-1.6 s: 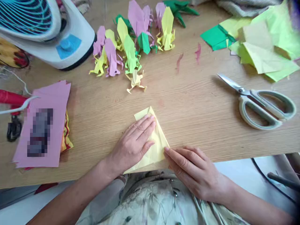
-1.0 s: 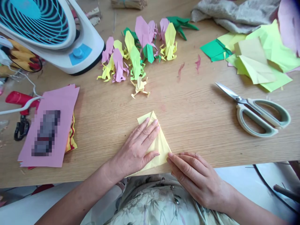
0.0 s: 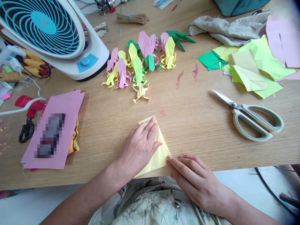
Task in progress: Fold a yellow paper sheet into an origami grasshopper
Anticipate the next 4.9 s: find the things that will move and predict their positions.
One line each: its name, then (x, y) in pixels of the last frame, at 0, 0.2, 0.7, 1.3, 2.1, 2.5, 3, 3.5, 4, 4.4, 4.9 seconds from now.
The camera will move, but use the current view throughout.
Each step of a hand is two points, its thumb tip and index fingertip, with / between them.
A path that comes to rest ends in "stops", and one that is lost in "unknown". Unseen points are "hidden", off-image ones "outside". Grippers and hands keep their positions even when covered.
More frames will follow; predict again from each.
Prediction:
folded yellow paper sheet: (155, 153) (156, 151) (153, 146) (153, 148) (152, 148) (153, 148) (153, 148) (152, 148) (145, 144) stops
left hand: (161, 141)/(159, 124) (161, 141)/(160, 125) (163, 141)/(163, 122) (165, 142)/(161, 122) (161, 134)/(163, 121) (162, 136)/(162, 122) (164, 137)/(161, 121) (167, 139)/(160, 121) (161, 137)/(161, 121) (158, 135)/(163, 120) (159, 135)/(162, 120)
right hand: (179, 178)/(168, 168) (178, 177)/(169, 169) (178, 178)/(170, 171) (189, 180)/(180, 175) (182, 172)/(174, 163) (183, 174)/(174, 163) (185, 175)/(177, 168) (189, 176)/(180, 174) (173, 175)/(165, 165) (171, 179)/(165, 167) (171, 177)/(163, 166)

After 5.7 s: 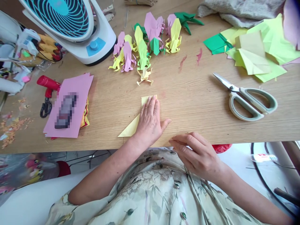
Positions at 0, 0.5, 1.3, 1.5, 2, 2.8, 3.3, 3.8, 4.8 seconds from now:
left hand: (170, 120)/(161, 100) (172, 124)/(159, 99) (176, 132)/(156, 95) (176, 131)/(157, 96) (153, 133)/(160, 125) (160, 160)/(158, 125) (160, 162)/(159, 126) (161, 163)/(162, 129) (154, 165)/(159, 136)
right hand: (179, 148)/(169, 145) (176, 129)/(166, 126) (167, 129)/(164, 127) (166, 125)/(161, 119) (165, 122)/(160, 116) (156, 136)/(145, 116) (154, 114)/(144, 98) (145, 105)/(140, 91) (145, 106)/(141, 92)

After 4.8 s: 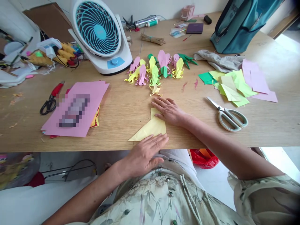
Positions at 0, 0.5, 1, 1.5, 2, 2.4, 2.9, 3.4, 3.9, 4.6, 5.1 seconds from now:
folded yellow paper sheet: (154, 128) (155, 126) (155, 133) (157, 137) (160, 119) (162, 115) (155, 89) (148, 89) (144, 91) (144, 90) (147, 92)
white-handled scissors: (225, 112) (225, 112) (225, 112) (225, 112) (225, 112) (225, 112) (223, 112) (222, 117) (172, 137) (170, 134) (171, 130)
left hand: (166, 161)/(170, 137) (166, 164)/(168, 137) (158, 162)/(168, 152) (152, 149)/(163, 146) (155, 140)/(148, 135) (175, 129)/(179, 125) (163, 100)/(161, 98) (154, 97)/(154, 95) (150, 95)/(147, 96) (151, 96)/(150, 96) (151, 98)/(151, 96)
right hand: (155, 114)/(151, 103) (155, 115)/(152, 103) (160, 113)/(154, 100) (173, 144)/(165, 132) (178, 126)/(177, 136) (179, 124)/(178, 130) (229, 117)/(227, 114) (220, 123)/(219, 121) (175, 142)/(165, 147) (175, 139)/(163, 145) (176, 132)/(161, 139)

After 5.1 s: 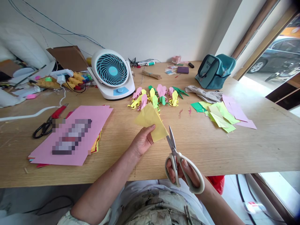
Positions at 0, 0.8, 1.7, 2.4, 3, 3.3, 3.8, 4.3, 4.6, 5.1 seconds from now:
folded yellow paper sheet: (151, 120) (146, 121) (148, 122) (151, 125) (153, 125) (156, 126) (157, 128) (158, 129) (158, 129) (160, 131)
left hand: (156, 125)/(155, 123) (156, 128)/(155, 120) (159, 132)/(156, 128) (161, 135)/(160, 131) (164, 139)/(163, 133) (158, 127)/(159, 125) (160, 129)/(160, 126) (162, 131)/(163, 128) (162, 131)/(163, 128) (164, 134)/(165, 131)
right hand: (182, 160)/(166, 166) (182, 163)/(168, 170) (180, 164)/(167, 173) (178, 160)/(165, 169) (179, 162)/(165, 169) (176, 163)/(163, 169) (178, 161)/(165, 168) (178, 159)/(164, 165) (178, 158)/(164, 167) (178, 153)/(166, 174)

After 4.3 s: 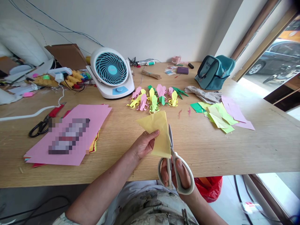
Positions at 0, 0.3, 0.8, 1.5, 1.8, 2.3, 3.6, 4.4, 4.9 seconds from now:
white-handled scissors: (172, 156) (172, 156) (173, 153) (174, 151) (175, 151) (176, 149) (177, 147) (173, 143) (171, 143)
left hand: (161, 131)/(162, 128) (161, 131)/(162, 128) (163, 134)/(164, 131) (164, 135)/(165, 132) (165, 136)/(164, 134) (165, 136)/(164, 133) (164, 135)/(165, 134) (163, 132)/(162, 132) (162, 132)/(161, 132)
right hand: (177, 159)/(163, 166) (177, 158)/(163, 167) (177, 153)/(165, 175) (179, 152)/(169, 174) (179, 152)/(169, 172) (179, 152)/(169, 170) (182, 148)/(170, 161) (175, 144)/(163, 152) (174, 144)/(163, 156)

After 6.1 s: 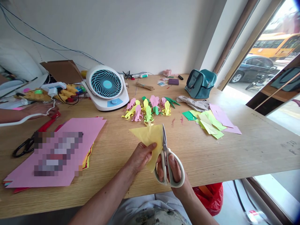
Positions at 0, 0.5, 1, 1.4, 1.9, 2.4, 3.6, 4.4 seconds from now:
folded yellow paper sheet: (150, 139) (151, 139) (152, 140) (149, 137) (145, 135) stops
white-handled scissors: (166, 154) (167, 153) (168, 152) (183, 151) (201, 139) stops
yellow paper offcut strip: hidden hidden hidden (156, 143) (152, 140) (160, 141) hidden (217, 132)
left hand: (158, 143)/(159, 142) (158, 143)/(160, 145) (159, 144)/(161, 143) (155, 140)/(154, 136) (152, 137)/(150, 134) (150, 136)/(148, 145) (147, 134)/(144, 134) (147, 133)/(145, 135)
right hand: (171, 155)/(157, 162) (172, 154)/(159, 160) (172, 154)/(160, 161) (183, 153)/(173, 157) (203, 143)/(206, 140) (163, 152)/(163, 149) unknown

